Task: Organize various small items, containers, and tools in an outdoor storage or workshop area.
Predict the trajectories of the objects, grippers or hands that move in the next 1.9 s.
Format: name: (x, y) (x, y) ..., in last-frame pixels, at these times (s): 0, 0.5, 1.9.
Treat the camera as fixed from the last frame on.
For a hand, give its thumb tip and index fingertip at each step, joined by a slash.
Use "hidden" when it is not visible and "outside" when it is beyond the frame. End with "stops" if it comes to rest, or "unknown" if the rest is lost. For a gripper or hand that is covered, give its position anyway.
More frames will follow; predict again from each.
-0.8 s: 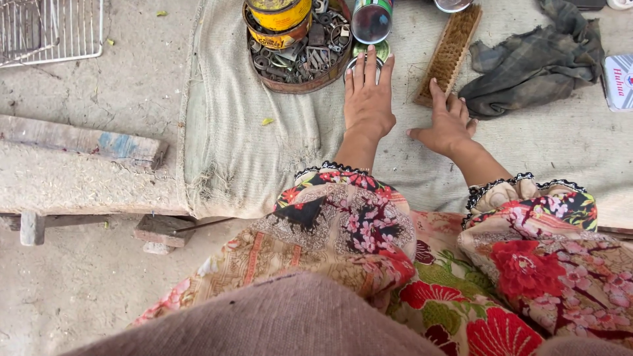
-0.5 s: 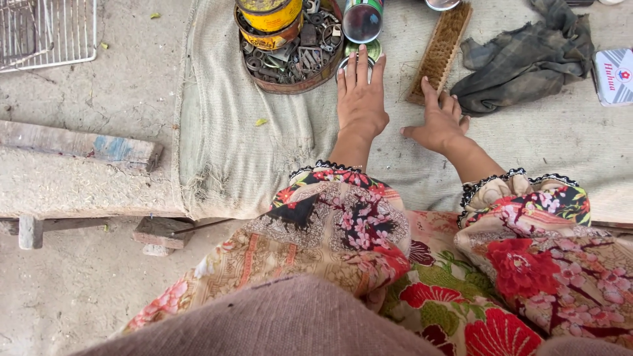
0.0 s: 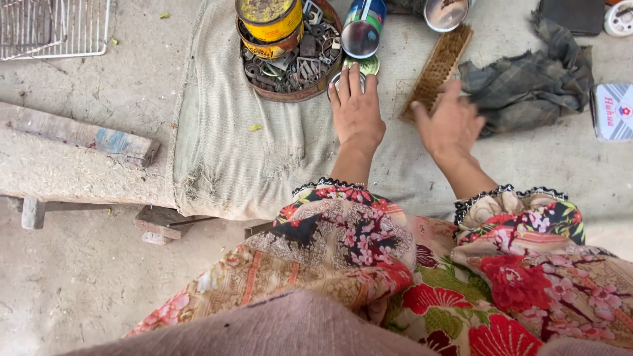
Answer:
dark gray rag: (529, 83) (507, 88) (544, 68)
small dark can with silver top: (346, 87) (342, 81) (319, 115)
left hand: (371, 117)/(371, 79) (366, 108)/(364, 76) (477, 112)/(493, 85)
right hand: (414, 109)/(444, 88) (500, 92)/(520, 75) (525, 99)/(521, 93)

